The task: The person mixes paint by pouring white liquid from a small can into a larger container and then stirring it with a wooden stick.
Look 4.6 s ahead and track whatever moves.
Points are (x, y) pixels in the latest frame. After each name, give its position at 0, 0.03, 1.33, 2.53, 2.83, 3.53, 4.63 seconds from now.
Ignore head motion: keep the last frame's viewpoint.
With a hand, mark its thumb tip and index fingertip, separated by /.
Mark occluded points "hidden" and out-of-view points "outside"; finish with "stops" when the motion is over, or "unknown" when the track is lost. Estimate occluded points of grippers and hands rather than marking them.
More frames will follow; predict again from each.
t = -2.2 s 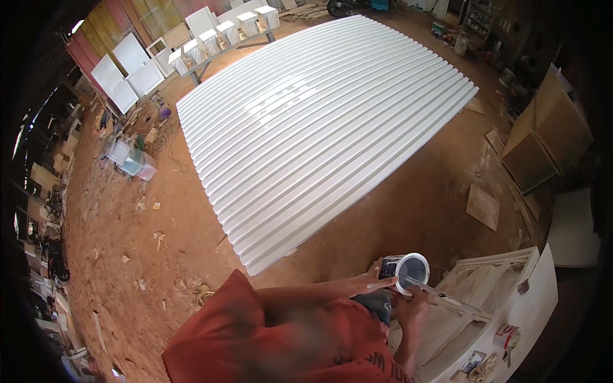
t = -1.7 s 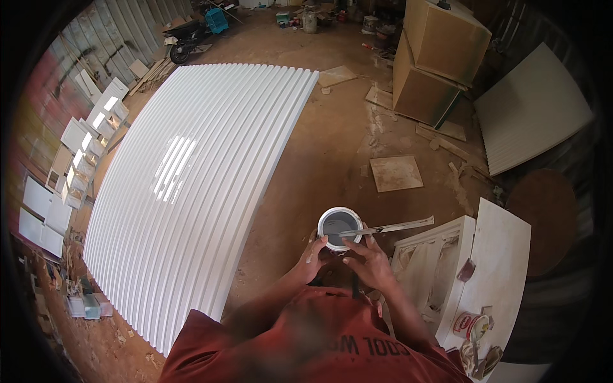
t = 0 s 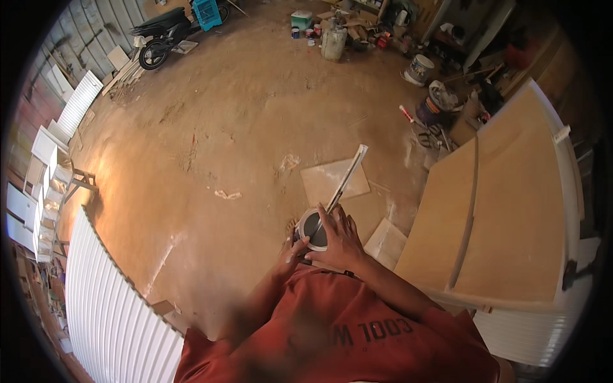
dark blue can of grey paint: (314, 229) (314, 217) (330, 49) (303, 29) (297, 41) stops
long stirring stick: (341, 188) (341, 173) (340, 31) (312, 20) (302, 33) stops
left hand: (303, 237)/(305, 225) (305, 226)/(305, 215) (270, 58)/(268, 62) (264, 22)/(265, 25) (284, 34)/(282, 36) (291, 36)/(291, 38) (289, 37)/(290, 39)
right hand: (310, 256)/(322, 204) (309, 243)/(321, 191) (321, 50)/(335, 41) (299, 29)/(306, 25) (295, 43)/(298, 37) (308, 38)/(315, 34) (307, 40)/(308, 35)

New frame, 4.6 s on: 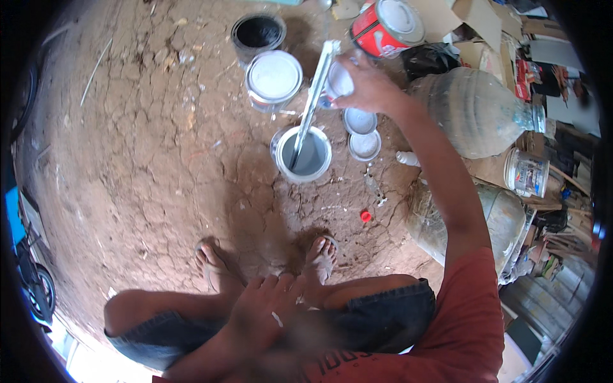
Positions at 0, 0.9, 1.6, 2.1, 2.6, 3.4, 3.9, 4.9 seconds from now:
blue and pink can of white paint: (336, 84) (341, 85) (364, 118) (346, 167) (336, 167) (333, 165) (333, 166) (358, 103)
round white paint can lid: (340, 79) (393, 31) (342, 65) stops
left hand: (304, 308)/(301, 283) (298, 300)/(292, 275) (304, 307)/(301, 282) (312, 322)/(311, 294) (311, 324)/(308, 300) (312, 327)/(309, 297) (312, 326)/(309, 297) (305, 318)/(304, 291)
right hand: (337, 103)/(336, 57) (342, 87)/(383, 44) (355, 142)/(379, 83) (354, 191)/(340, 136) (355, 190)/(332, 135) (351, 189)/(328, 134) (350, 189)/(329, 136) (347, 120)/(394, 76)

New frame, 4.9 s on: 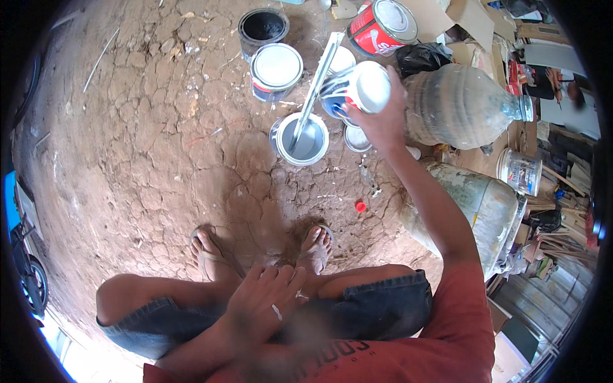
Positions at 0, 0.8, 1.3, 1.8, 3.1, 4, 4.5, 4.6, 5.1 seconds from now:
blue and pink can of white paint: (356, 92) (324, 83) (324, 83) (325, 82) (323, 33) (329, 33) stops
round white paint can lid: (341, 60) (333, 55) (371, 63) (331, 75) (332, 25) stops
large clear plastic water jug: (463, 106) (463, 106) (463, 106) (463, 106) (463, 106) (444, 103) (434, 100) (431, 94) (414, 84)
left hand: (302, 301)/(301, 272) (291, 281)/(285, 256) (292, 279)/(287, 253) (295, 285)/(294, 258) (283, 286)/(285, 260) (502, 137)/(517, 112) (460, 89)/(449, 57) (441, 105)/(432, 72) (447, 107)/(428, 60)
right hand: (345, 108)/(390, 69) (338, 74)/(326, 44) (358, 74)/(375, 46) (324, 103)/(347, 81) (336, 54)/(376, 31) (477, 104)/(505, 98) (460, 92)/(480, 80) (455, 90)/(477, 78) (443, 105)/(452, 84)

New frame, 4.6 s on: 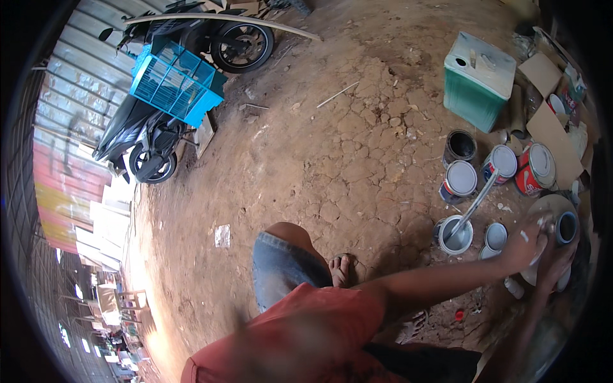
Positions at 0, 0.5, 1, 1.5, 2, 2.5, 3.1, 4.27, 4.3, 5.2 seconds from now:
large clear plastic water jug: (550, 237) (541, 227) (534, 228) (520, 244) (528, 250) (528, 260) (527, 261) (528, 259) (527, 257) (543, 247)
left hand: (544, 238)/(547, 211) (548, 240)/(546, 201) (532, 249)/(529, 215) (506, 256)/(492, 225) (497, 246)/(494, 244) (491, 249)/(490, 255) (485, 248)/(485, 256) (486, 249)/(486, 258) (486, 249)/(486, 257) (544, 264)/(542, 238)
right hand: (561, 231)/(578, 221) (551, 246)/(563, 229) (570, 227)/(565, 228) (563, 219)/(551, 223) (570, 225)/(562, 230) (573, 235)/(569, 243) (574, 232)/(574, 242) (572, 229)/(571, 238) (571, 228)/(570, 237) (567, 222)/(572, 217)

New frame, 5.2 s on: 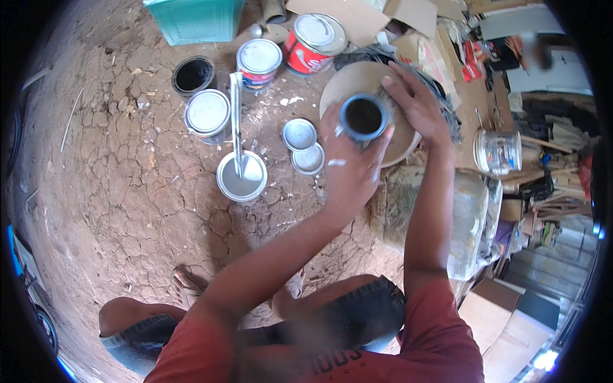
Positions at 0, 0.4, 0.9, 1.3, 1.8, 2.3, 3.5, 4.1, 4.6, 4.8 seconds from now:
long stirring stick: (237, 123) (237, 123) (237, 123) (237, 123) (237, 123) (243, 112) (256, 149) (258, 139) (258, 149) (265, 137)
large clear plastic water jug: (370, 113) (401, 110) (406, 109) (392, 108) (396, 106) (394, 99) stops
left hand: (385, 140)/(361, 113) (483, 107)/(467, 80) (482, 99)/(476, 86) (467, 88)/(471, 82) (461, 76)/(455, 67) (257, 346)/(264, 316) (229, 364)/(236, 328) stops
right hand: (392, 75)/(396, 67) (444, 77)/(438, 75) (429, 99)/(434, 85) (426, 75)/(441, 69) (437, 72)/(444, 69) (226, 149)/(237, 133) (237, 157)/(253, 160) (234, 148)/(250, 149) (230, 159)/(245, 162) (236, 152)/(251, 153)

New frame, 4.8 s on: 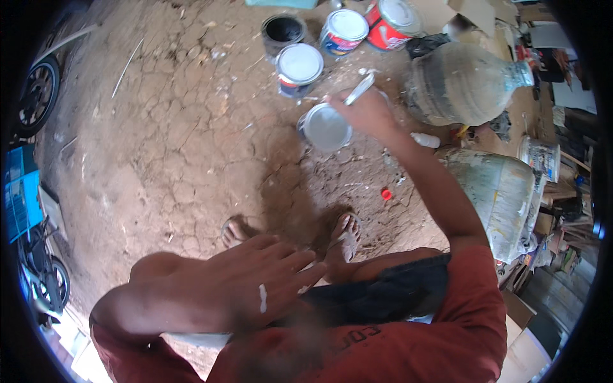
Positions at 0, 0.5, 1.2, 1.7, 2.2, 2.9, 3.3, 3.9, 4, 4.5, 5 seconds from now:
long stirring stick: (354, 94) (339, 111) (337, 109) (319, 107) (322, 108) (324, 116) (322, 114) (329, 102) (338, 111) (345, 102) (356, 83)
left hand: (303, 314)/(321, 268) (287, 300)/(314, 262) (294, 303)/(314, 262) (287, 299)/(311, 260) (280, 285)/(308, 259) (287, 295)/(314, 261) (300, 302)/(313, 258) (302, 305)/(318, 261) (305, 306)/(321, 262) stops
right hand: (322, 105)/(333, 110) (310, 119)/(319, 121) (319, 115)/(321, 112) (309, 130)/(323, 125) (309, 125)/(324, 124) (306, 126)/(321, 124) (307, 125)/(320, 125) (314, 112)/(328, 117) (312, 115)/(322, 116) (320, 115)/(334, 119) (333, 104)/(349, 100)

